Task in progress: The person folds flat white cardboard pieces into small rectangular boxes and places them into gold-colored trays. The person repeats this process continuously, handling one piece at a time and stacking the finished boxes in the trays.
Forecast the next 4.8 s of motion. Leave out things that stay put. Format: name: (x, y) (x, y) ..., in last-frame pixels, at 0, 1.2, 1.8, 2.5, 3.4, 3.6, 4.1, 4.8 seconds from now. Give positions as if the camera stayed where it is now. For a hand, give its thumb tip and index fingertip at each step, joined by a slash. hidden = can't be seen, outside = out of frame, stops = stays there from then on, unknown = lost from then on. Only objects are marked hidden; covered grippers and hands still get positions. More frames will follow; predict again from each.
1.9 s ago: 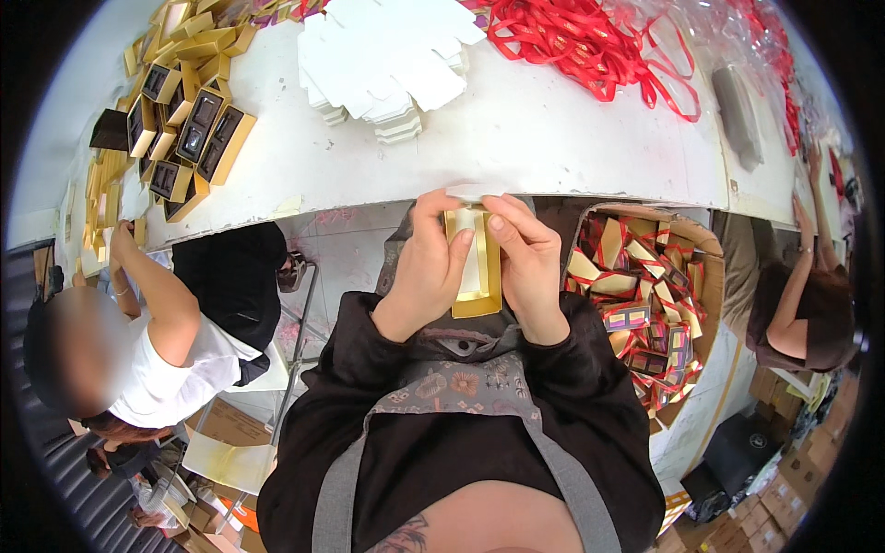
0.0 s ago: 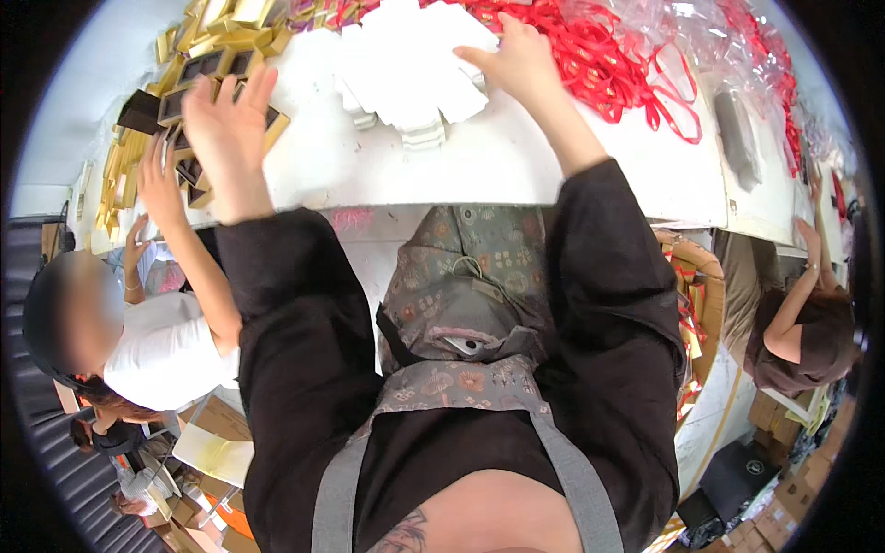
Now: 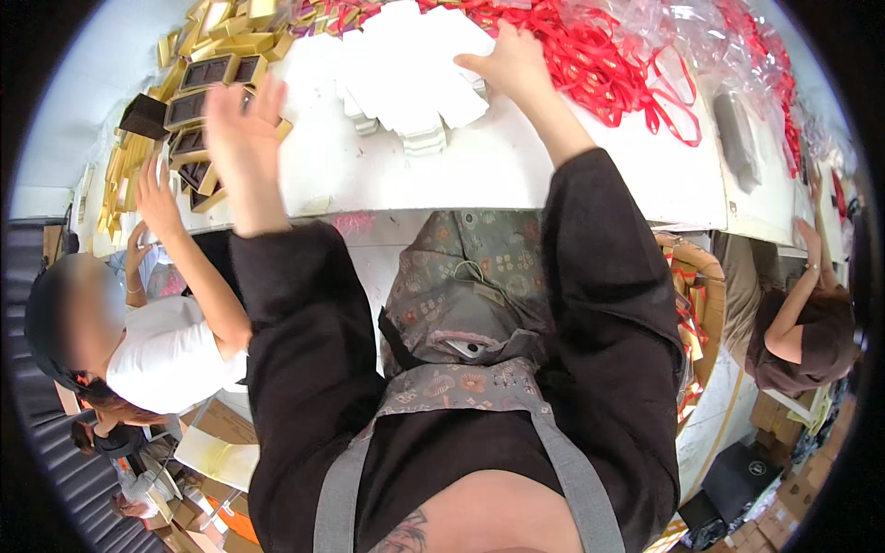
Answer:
gold and white cardboard box: (418, 66) (467, 38) (484, 19) (485, 178) (474, 204) (470, 211) (480, 275) (486, 286)
left hand: (230, 90)/(234, 82) (404, 100)/(374, 75) (336, 74)/(345, 69) (426, 166)/(392, 119) (461, 217)/(437, 162) (453, 220)/(439, 152) (459, 256)/(477, 208) (465, 269)/(477, 227)
right hand: (461, 51)/(493, 34) (554, 21)/(550, 29) (586, 47)/(566, 53) (555, 202)/(501, 165) (496, 224)/(503, 180) (501, 227)/(518, 173) (506, 236)/(496, 219) (511, 249)/(512, 241)

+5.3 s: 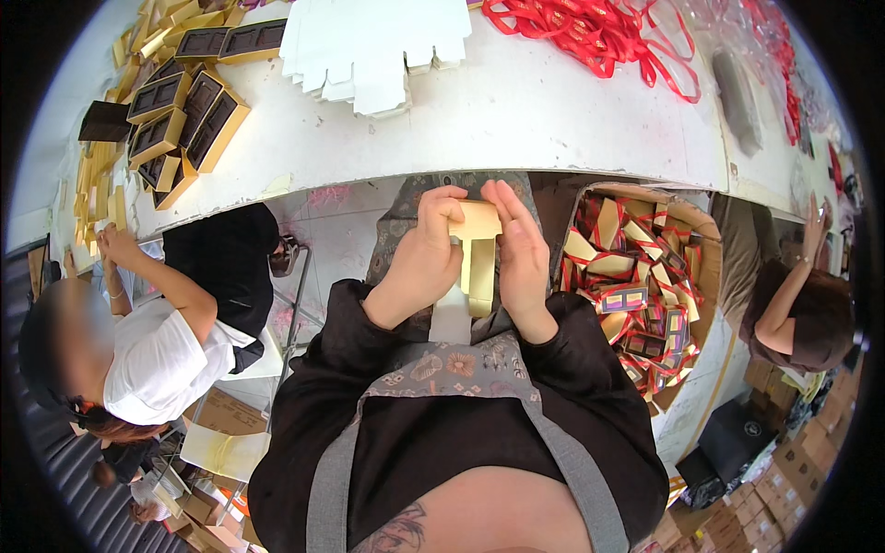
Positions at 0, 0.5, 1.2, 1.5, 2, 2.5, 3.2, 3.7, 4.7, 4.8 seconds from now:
gold and white cardboard box: (466, 260) (457, 278) (456, 191) (455, 196) (465, 236) (467, 252) (463, 257) (464, 260) hidden hidden
left hand: (444, 242)/(455, 211) (449, 244)/(464, 204) (393, 183)/(391, 140) (404, 198)/(408, 112) (444, 225)/(448, 169) (444, 233)/(448, 192) (452, 239)/(455, 187) (450, 236)/(473, 203) (161, 91)/(171, 75) (238, 90)/(230, 73)
right hand: (499, 220)/(500, 185) (481, 248)/(479, 220) (446, 257)/(429, 207) (484, 228)/(466, 207) (481, 195)/(470, 175) (480, 204)/(478, 194) (470, 233)/(463, 193) (476, 236)/(475, 179) (457, 15)/(484, 9) (441, 11)/(464, 10)

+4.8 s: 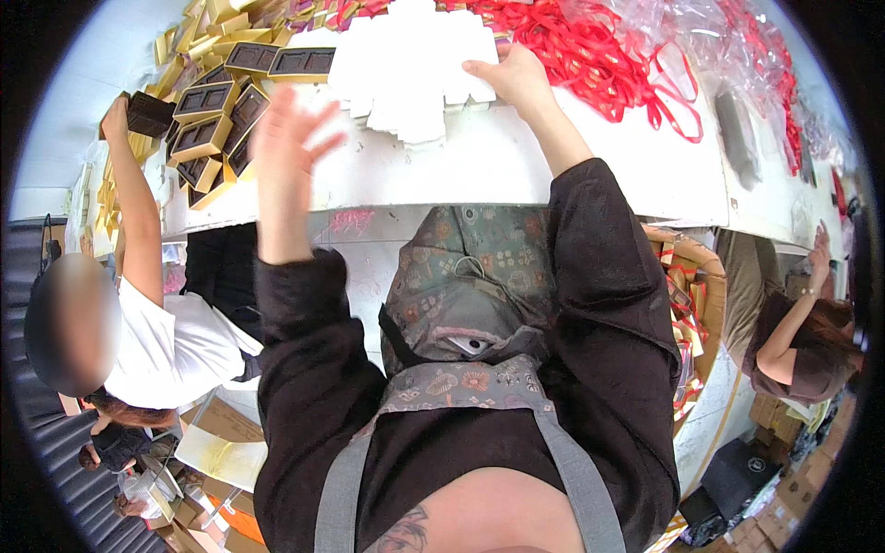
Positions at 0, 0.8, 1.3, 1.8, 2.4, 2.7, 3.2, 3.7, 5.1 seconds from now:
gold and white cardboard box: (413, 62) (449, 183) (484, 198) (482, 198) (490, 209) (482, 219) (471, 217) (487, 257) (481, 308)
left hand: (291, 106)/(281, 89) (408, 173)/(392, 144) (458, 213)/(437, 157) (412, 197)/(427, 188) (456, 203)/(445, 160) (456, 223)/(449, 163) (460, 220)/(438, 151) (457, 252)/(468, 195) (471, 284)/(485, 250)
right hand: (473, 55)/(492, 55) (517, 185)/(483, 162) (500, 195)/(516, 182) (562, 196)/(552, 193) (514, 208)/(523, 177) (506, 224)/(525, 181) (493, 230)/(507, 177) (512, 238)/(502, 211) (496, 282)/(499, 250)

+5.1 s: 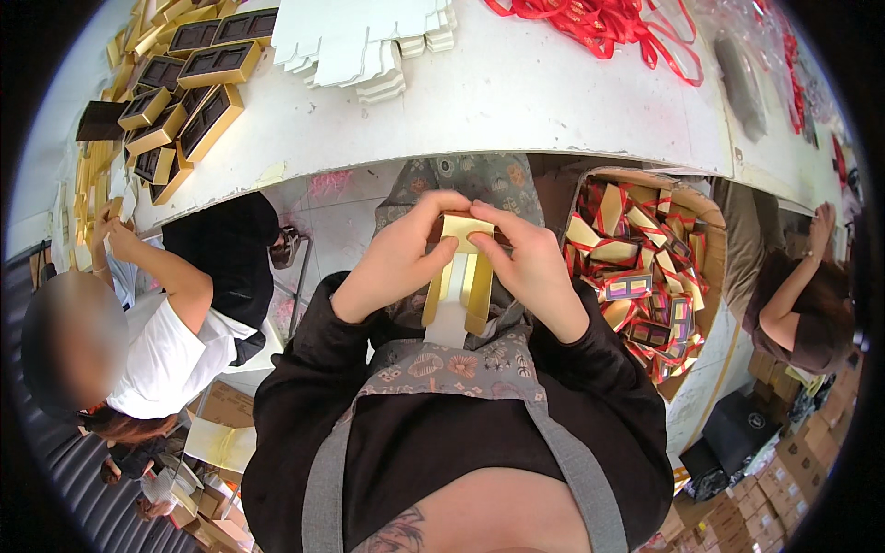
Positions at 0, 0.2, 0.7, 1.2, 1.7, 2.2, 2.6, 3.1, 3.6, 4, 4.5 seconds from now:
gold and white cardboard box: (459, 274) (458, 274) (450, 266) (447, 181) (468, 226) (468, 259) (469, 277) (472, 283) (471, 275) (341, 116) hidden
gold and white cardboard box: (355, 18) (355, 18) (355, 18) (355, 18) (355, 18) (355, 18) (355, 18) (355, 18) (355, 18) (355, 18) outside
left hand: (448, 245)/(462, 206) (447, 228)/(457, 210) (435, 205)/(441, 179) (409, 175)/(407, 98) (444, 206)/(455, 158) (446, 228)/(451, 196) (458, 257)/(460, 231) (460, 251)/(475, 223) (465, 234)/(465, 215) (287, 126)/(280, 89) (301, 101)/(288, 75)
right hand: (477, 241)/(478, 205) (484, 233)/(483, 217) (464, 230)/(460, 196) (490, 209)/(474, 196) (485, 185)/(475, 164) (488, 219)/(491, 216) (493, 248)/(486, 237) (488, 255)/(487, 231) (491, 241)/(489, 228) (441, 122)/(459, 82) outside

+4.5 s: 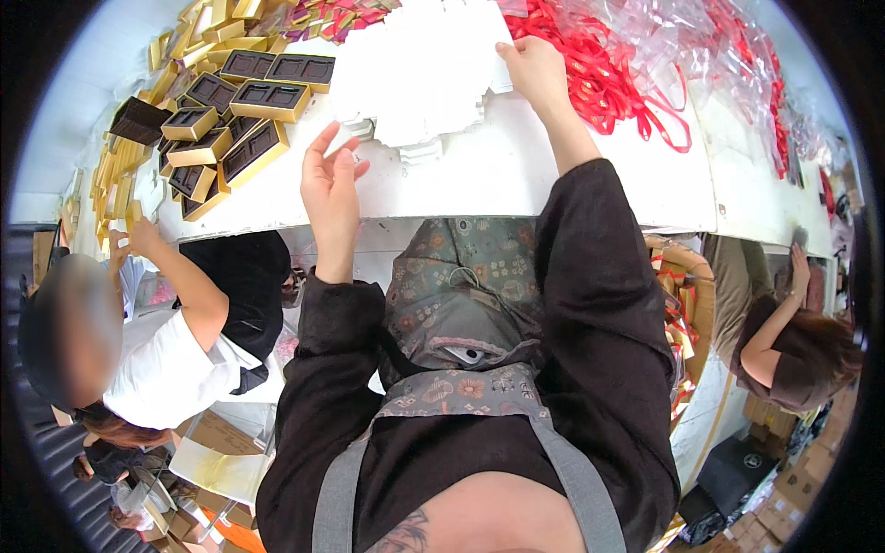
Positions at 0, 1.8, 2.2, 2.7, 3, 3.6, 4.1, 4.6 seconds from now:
gold and white cardboard box: (426, 66) (487, 250) (473, 249) (478, 314) (479, 315) (483, 327) (475, 327) (468, 307)
left hand: (348, 152)/(337, 125) (483, 258)/(471, 233) (455, 251)/(444, 194) (461, 300)/(471, 264) (460, 306)/(461, 257) (469, 306)/(487, 281) (471, 286)/(477, 267) (450, 263)/(464, 229)
right hand: (493, 47)/(505, 55) (504, 230)/(511, 212) (498, 253)/(516, 210) (497, 287)/(493, 269) (497, 289)/(494, 273) (513, 291)/(502, 290) (489, 288)/(485, 271) (469, 278)/(461, 259)

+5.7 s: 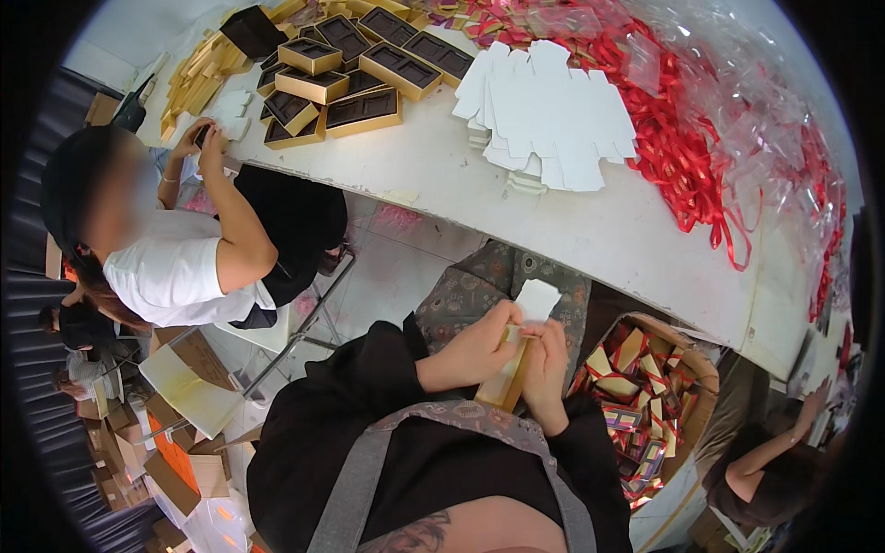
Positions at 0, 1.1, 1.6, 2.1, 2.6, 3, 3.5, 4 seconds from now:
gold and white cardboard box: (510, 365) (496, 391) (494, 390) (490, 392) hidden hidden hidden hidden
gold and white cardboard box: (559, 115) (559, 115) (559, 115) (559, 115) (556, 109) (595, 102) (537, 267) (538, 318)
left hand: (512, 338)/(520, 316) (499, 380)/(519, 355) (493, 353)/(497, 344) (481, 351)/(492, 347) (474, 183)/(472, 147) (419, 135)/(427, 109) (504, 239)/(500, 218) (517, 313)/(520, 274)
right hand: (539, 335)/(529, 328) (511, 374)/(527, 332) (519, 365)/(526, 359) (512, 370)/(513, 343) (603, 112)/(627, 111) (644, 141)/(626, 157) (610, 293)/(568, 267) (557, 325)/(570, 305)

